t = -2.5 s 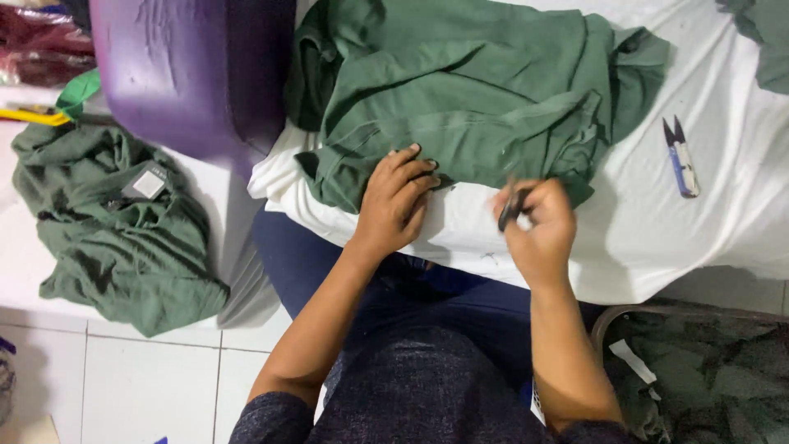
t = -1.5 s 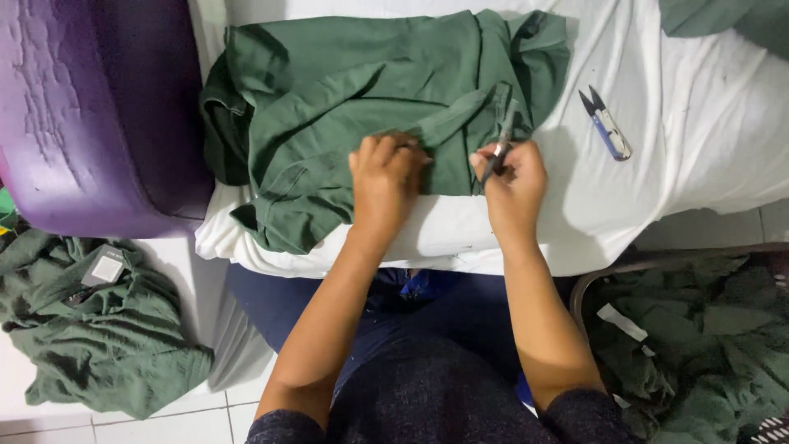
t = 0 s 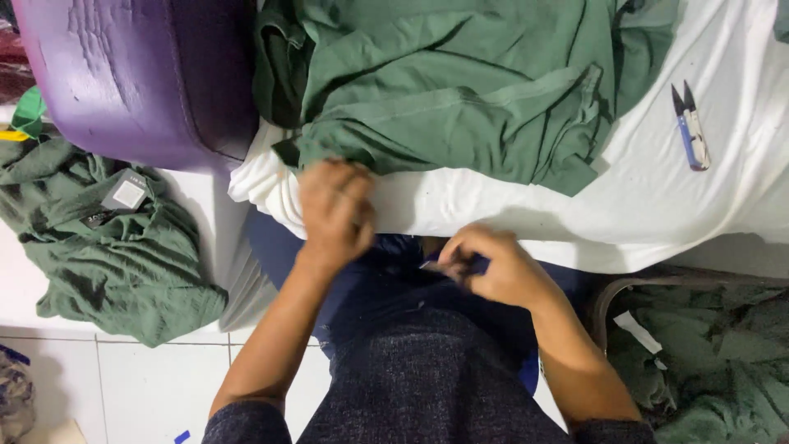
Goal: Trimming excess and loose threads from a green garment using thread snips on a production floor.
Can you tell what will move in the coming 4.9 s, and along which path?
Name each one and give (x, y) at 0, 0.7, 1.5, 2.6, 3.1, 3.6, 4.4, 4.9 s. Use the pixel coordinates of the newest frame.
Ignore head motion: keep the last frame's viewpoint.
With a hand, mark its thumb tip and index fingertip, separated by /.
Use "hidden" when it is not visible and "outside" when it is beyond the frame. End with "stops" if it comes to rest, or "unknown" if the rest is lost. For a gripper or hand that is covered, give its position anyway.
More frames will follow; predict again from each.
green collared shirt: (450, 80) (444, 73) (444, 90) (442, 103) (448, 107) (454, 119) (447, 128) (483, 13)
black-handled scissors: (454, 265) (566, 164) (441, 182) (553, 154) (570, 192) (615, 191) (639, 166) (711, 150)
left hand: (372, 192)/(378, 173) (314, 169)/(306, 166) (336, 202)/(330, 209) (270, 178)/(275, 173) (295, 207)/(298, 210) (323, 189)/(300, 168) (299, 123)/(311, 117) outside
right hand: (451, 265)/(452, 256) (548, 134)/(577, 155) (420, 180)/(459, 187) (544, 157)/(571, 169) (548, 200)/(586, 212) (579, 184)/(603, 186) (605, 166)/(590, 133) outside

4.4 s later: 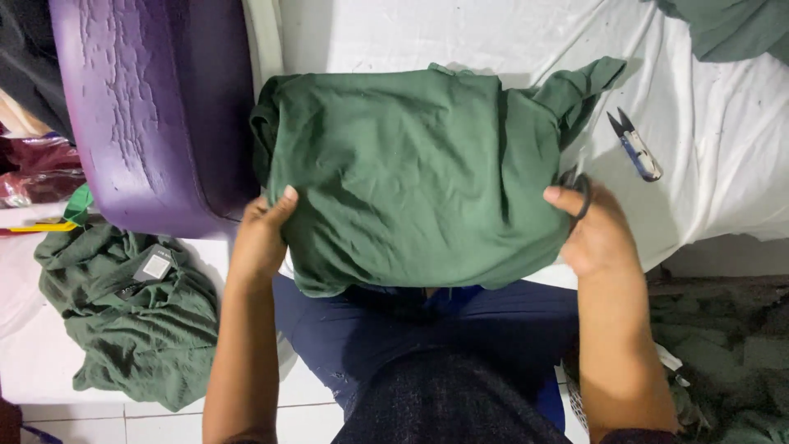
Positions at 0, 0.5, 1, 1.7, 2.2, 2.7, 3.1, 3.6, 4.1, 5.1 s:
green collared shirt: (413, 179) (417, 93) (451, 121) (438, 142) (446, 136) (446, 134) (442, 133) (445, 133) (447, 140) (441, 142)
black-handled scissors: (577, 189) (634, 167) (695, 145) (533, 171) (587, 182) (523, 206) (578, 155) (580, 180) (616, 202) (574, 200)
left hand: (292, 190)/(303, 184) outside (247, 181)/(234, 205) (295, 222)/(274, 210) (415, 194)/(413, 166) (422, 192)/(422, 172) (494, 183)/(489, 183) (522, 308)/(482, 298) (453, 192)/(457, 180) (510, 287)/(492, 286)
right hand: (546, 192)/(534, 167) (760, 12)/outside (657, 146)/(705, 120) (525, 168)/(546, 177) (552, 171)/(573, 183) (506, 198)/(531, 212) (560, 150)/(584, 162) (557, 172)/(591, 185) (595, 188)/(624, 205) (556, 190)/(586, 206)

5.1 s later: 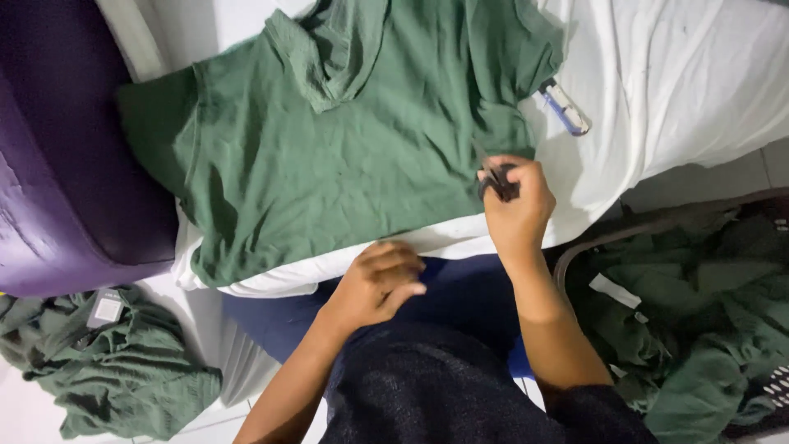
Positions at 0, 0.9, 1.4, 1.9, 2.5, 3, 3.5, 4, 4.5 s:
green collared shirt: (351, 136) (351, 136) (347, 145) (340, 147) (350, 146) (356, 145) (355, 144) (350, 134) (335, 143)
black-handled scissors: (494, 176) (493, 181) (470, 180) (510, 201) (538, 204) (512, 185) (487, 243) (331, 170) (352, 179)
left hand: (434, 285)/(421, 284) (344, 200)/(342, 183) (328, 160)/(318, 153) (410, 229)/(397, 235) (490, 179)/(490, 164) (469, 212)/(467, 214) (471, 263)/(461, 257) (270, 193)/(262, 184) (269, 215)/(272, 230)
right hand: (477, 168)/(506, 182) (492, 180)/(503, 187) (467, 182)/(488, 186) (492, 189)/(510, 202) (505, 200)/(528, 212) (492, 175)/(521, 188) (465, 227)/(487, 237) (339, 176)/(352, 171) (335, 187)/(363, 184)

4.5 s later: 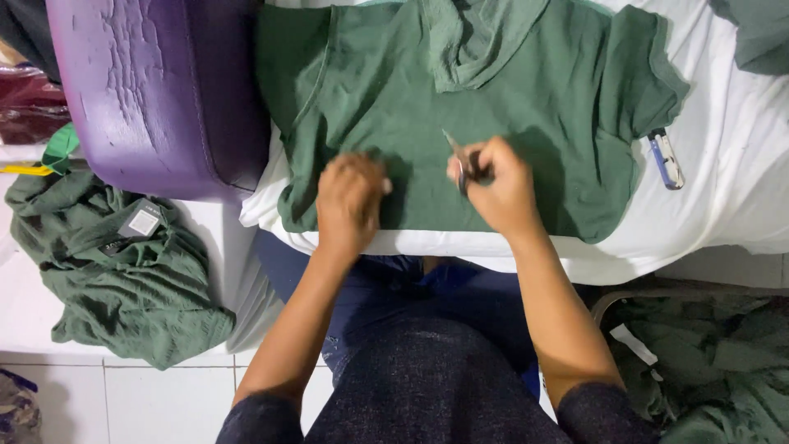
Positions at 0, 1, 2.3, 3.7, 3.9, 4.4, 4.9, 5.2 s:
green collared shirt: (469, 123) (469, 123) (469, 123) (498, 146) (493, 144) (477, 151) (479, 151) (479, 160)
black-handled scissors: (464, 164) (455, 114) (378, 77) (457, 191) (428, 172) (452, 167) stops
left hand: (391, 175)/(385, 190) (361, 197)/(350, 205) (376, 250)/(374, 251) (390, 225)/(382, 217) (322, 204)/(301, 188) (245, 228)/(248, 227) (286, 219)/(286, 225) (247, 218)/(250, 217)
right hand: (443, 167)/(473, 172) (440, 112)/(466, 116) (382, 89)/(400, 90) (437, 193)/(471, 196) (432, 179)/(450, 179) (437, 166)/(464, 176) (433, 170)/(461, 182) (436, 164)/(464, 176)

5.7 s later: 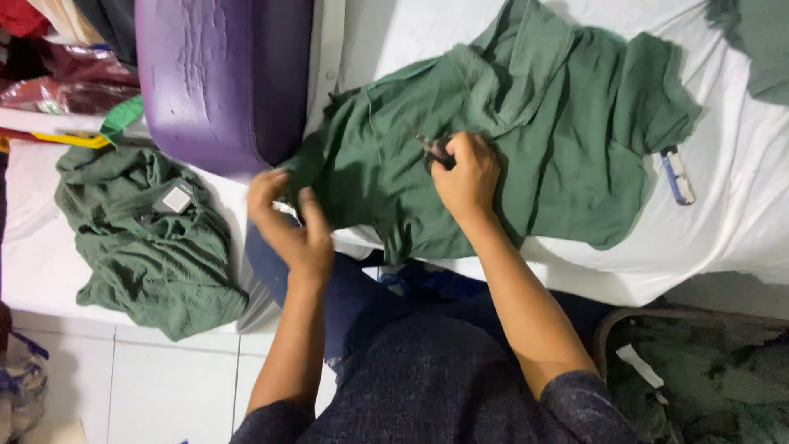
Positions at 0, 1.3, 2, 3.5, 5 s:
black-handled scissors: (435, 150) (536, 131) (499, 117) (479, 105) (559, 97)
left hand: (305, 187)/(284, 180) (481, 64)/(447, 32) (424, 58)/(416, 49) (481, 235)/(469, 239) (472, 123)/(461, 129)
right hand: (438, 159)/(454, 157) (530, 140)/(549, 151) (493, 122)/(516, 121) (481, 119)/(503, 115) (536, 96)/(551, 110)

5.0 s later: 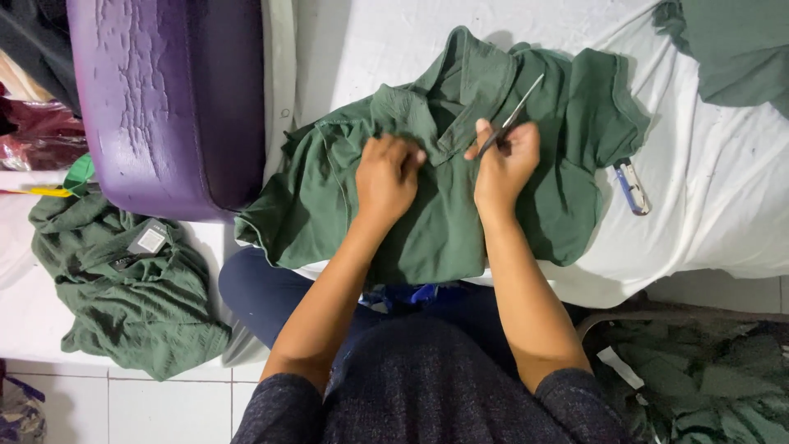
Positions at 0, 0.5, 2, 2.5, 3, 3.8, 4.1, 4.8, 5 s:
black-handled scissors: (505, 123) (424, 190) (482, 199) (471, 182) (464, 200) (478, 260) (459, 243) (455, 292) (440, 257)
left hand: (423, 155)/(413, 161) (394, 109)/(374, 96) (382, 187)/(387, 185) (397, 200)/(395, 184) (389, 184)/(383, 182) (372, 204)/(368, 210) (414, 213)/(407, 213) (401, 309)/(394, 312) (391, 284)/(388, 283)
right hand: (484, 123)/(499, 136) (434, 199)/(445, 192) (482, 200)/(497, 211) (467, 182)/(483, 185) (455, 194)/(477, 203) (458, 266)/(476, 255) (442, 247)/(468, 249) (453, 302)/(471, 287) (424, 252)/(451, 258)

